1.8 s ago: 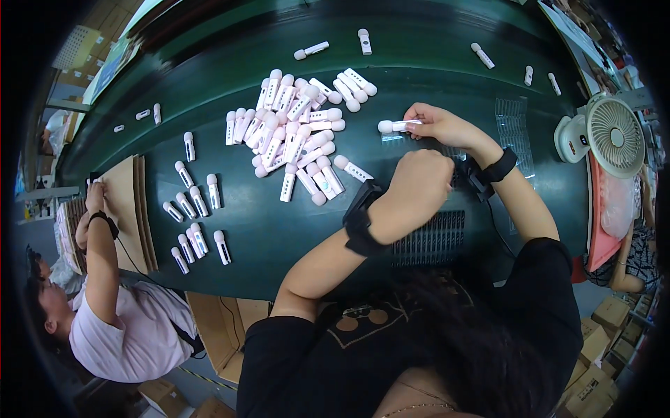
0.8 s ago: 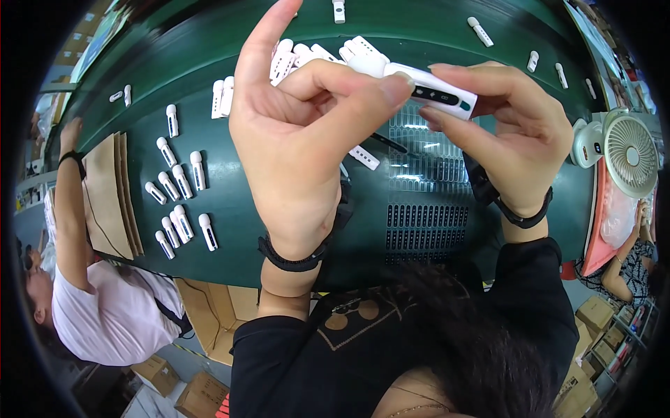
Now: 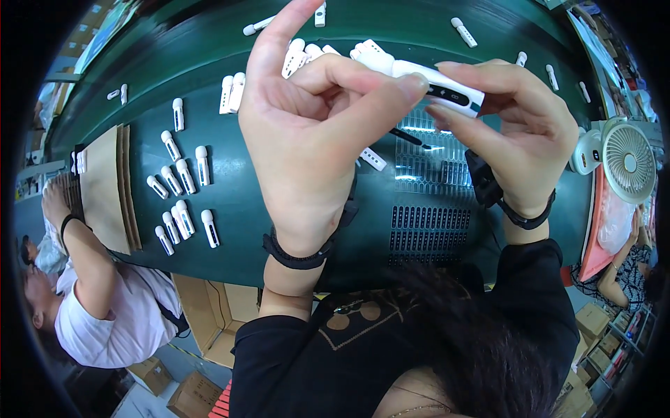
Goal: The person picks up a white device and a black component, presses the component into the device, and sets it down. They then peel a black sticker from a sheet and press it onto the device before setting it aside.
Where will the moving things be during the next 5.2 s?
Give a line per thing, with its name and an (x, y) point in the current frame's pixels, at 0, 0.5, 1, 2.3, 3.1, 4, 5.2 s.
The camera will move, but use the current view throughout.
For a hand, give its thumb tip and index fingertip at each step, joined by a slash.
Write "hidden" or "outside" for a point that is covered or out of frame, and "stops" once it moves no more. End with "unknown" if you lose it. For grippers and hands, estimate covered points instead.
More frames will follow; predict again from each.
white mini microphone: (431, 85) (411, 73) (228, 52) outside (270, 18) stops
white mini microphone: (464, 32) (464, 32) (464, 32) (464, 32) (375, 9) (340, 21) (482, 57)
white mini microphone: (319, 15) (319, 15) (319, 15) (319, 15) (337, 15) hidden hidden
black button sticker: hidden hidden hidden hidden hidden (322, 30) (482, 84)
left hand: (430, 93)/(370, 24) (413, 61)/outside (332, 54)/(282, 7) (277, 10)/outside (306, 37)/outside (322, 49)/(308, 36) (429, 77)/(423, 79)
right hand: (445, 115)/(448, 68) (443, 105)/(439, 66) (367, 28)/(356, 20) (370, 3)/(367, 3) (358, 20)/(371, 15) (339, 37)/(357, 26) (478, 71)/(467, 36)

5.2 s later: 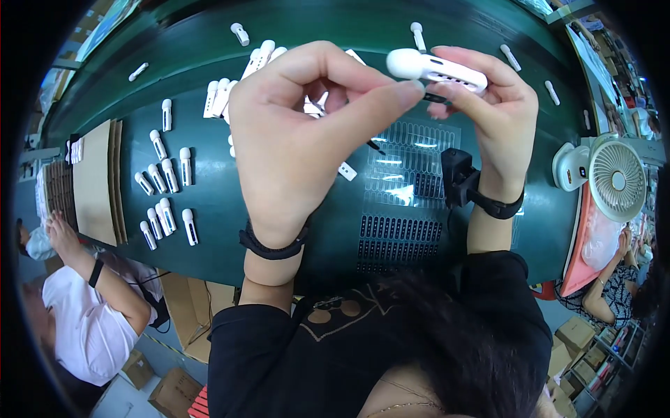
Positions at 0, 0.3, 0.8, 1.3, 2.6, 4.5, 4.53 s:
white mini microphone: (438, 70) (445, 93) (446, 108) (448, 115) (365, 34) (221, 27) (221, 27)
white mini microphone: (418, 37) (418, 37) (418, 37) (418, 37) (418, 37) (414, 85) (413, 86)
black button sticker: (435, 98) (458, 112) (456, 120) (455, 124) hidden hidden hidden
left hand: (381, 92)/(372, 95) (416, 105)/(403, 115) (414, 109)/(398, 124) (413, 112)/(398, 122) (337, 56)/(331, 43) (365, 87)/(350, 45) (360, 87)/(345, 47)
right hand: (444, 84)/(436, 48) (436, 113)/(445, 72) (426, 131)/(442, 84) (428, 132)/(439, 87) (391, 36)/(376, 30) (418, 107)/(415, 68) (416, 107)/(414, 68)

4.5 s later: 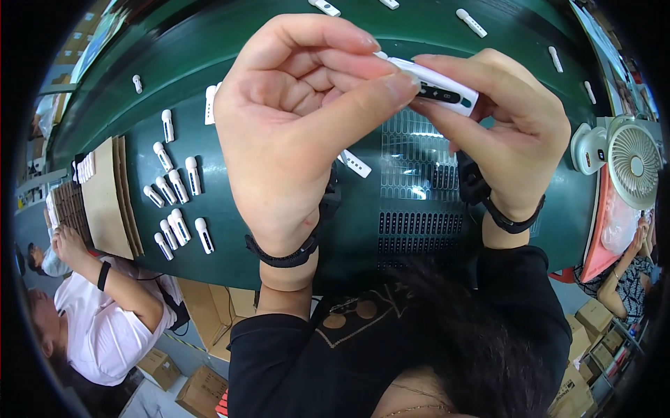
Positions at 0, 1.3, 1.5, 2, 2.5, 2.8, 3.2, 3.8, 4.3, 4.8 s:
white mini microphone: (429, 82) (358, 41) (319, 34) (138, 99) stops
white mini microphone: (388, 3) (388, 3) (388, 3) outside outside (336, 40) (355, 69) (347, 78) (369, 63) (355, 49)
black button sticker: hidden hidden hidden hidden (307, 43) (383, 62) (401, 85) (410, 93) (415, 75) hidden
left hand: (366, 86)/(343, 40) (375, 55)/(363, 47) (340, 45)/(324, 33) (264, 29)/(247, 19) (284, 52)/(262, 30) (329, 72)/(284, 60) (344, 93)/(291, 72) (354, 101)/(299, 83) (339, 68)/(332, 43) (349, 52)/(351, 35)
right hand: (432, 101)/(427, 58) (409, 59)/(390, 30) (373, 38)/(353, 17) (294, 15)/outside outside (415, 61)/(416, 21) (419, 108)/(426, 55) (411, 116)/(430, 66) (411, 100)/(417, 54) (387, 56)/(380, 31)

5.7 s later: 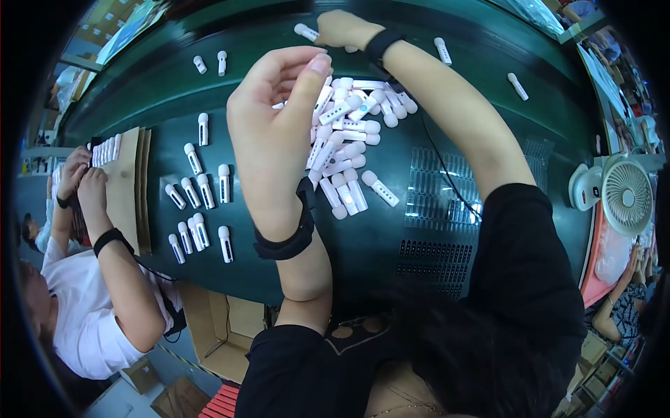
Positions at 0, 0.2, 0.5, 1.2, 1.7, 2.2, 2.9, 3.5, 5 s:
white mini microphone: (308, 33) (346, 72) hidden hidden hidden hidden hidden hidden hidden
white mini microphone: (442, 50) (442, 50) (442, 50) (442, 50) (442, 50) (442, 50) (439, 153) hidden hidden
clear sticker sheet: (442, 190) (442, 190) (442, 190) (442, 190) (442, 190) (442, 190) (442, 190) (437, 217) (444, 215)
left hand: (323, 61)/(322, 55) (323, 63)/(322, 56) (362, 71)/(362, 65) (464, 194)/(464, 181) (453, 205)/(459, 186) (416, 123)/(423, 96) (374, 114)/(384, 93) (437, 215)/(438, 206) (459, 232)/(461, 223)
right hand: (317, 43)/(326, 37) (346, 74)/(364, 71) (402, 48)/(421, 44) (422, 42)/(431, 41) (457, 165)/(463, 148) (462, 234)/(466, 183) (460, 225)/(463, 186) (461, 213)/(464, 203) (456, 187)/(454, 146)

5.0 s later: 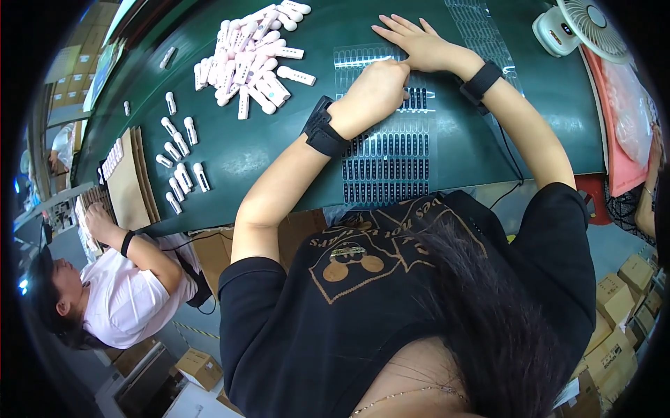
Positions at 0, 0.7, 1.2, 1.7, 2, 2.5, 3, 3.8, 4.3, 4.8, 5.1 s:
white mini microphone: (239, 6) (239, 6) (239, 6) (239, 6) (231, 14) outside outside outside outside outside outside
black button sticker: hidden hidden hidden hidden (145, 48) (173, 28) outside outside outside outside outside
clear sticker sheet: (389, 89) (385, 87) (382, 89) (343, 42) stops
left hand: (404, 95)/(401, 85) (403, 83)/(402, 81) (403, 94)/(404, 89) (244, 2)/outside (143, 60)/(117, 57) (161, 43)/(129, 39) (209, 5)/outside outside outside outside (259, 2)/outside

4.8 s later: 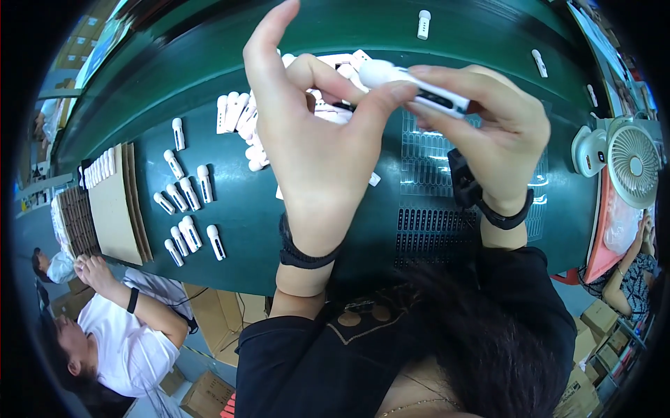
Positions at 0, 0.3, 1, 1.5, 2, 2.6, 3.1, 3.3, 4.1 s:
white mini microphone: (416, 88) (390, 85) (346, 18) (318, 36) stops
white mini microphone: (423, 24) (423, 24) (377, 20) (366, 20) (365, 10) (378, 73) (377, 74) (379, 75) (370, 68)
black button sticker: hidden hidden (270, 1) (293, 25) (325, 62) (395, 80) (402, 83) (406, 83) (394, 77)
left hand: (399, 90)/(312, 8) (390, 96)/(313, 10) (342, 58)/(283, 16) (327, 62)/(309, 56) (285, 66)/(284, 63) (329, 73)/(338, 85) (344, 74)/(346, 89) (352, 77)/(350, 89) (368, 66)/(366, 61)
right hand: (433, 110)/(426, 76) (422, 104)/(411, 68) (374, 20)/(364, 16) (360, 33)/(382, 31) (375, 13)/(375, 9) (419, 90)/(404, 54) (419, 95)/(406, 58) (421, 95)/(412, 56) (397, 79)/(392, 51)

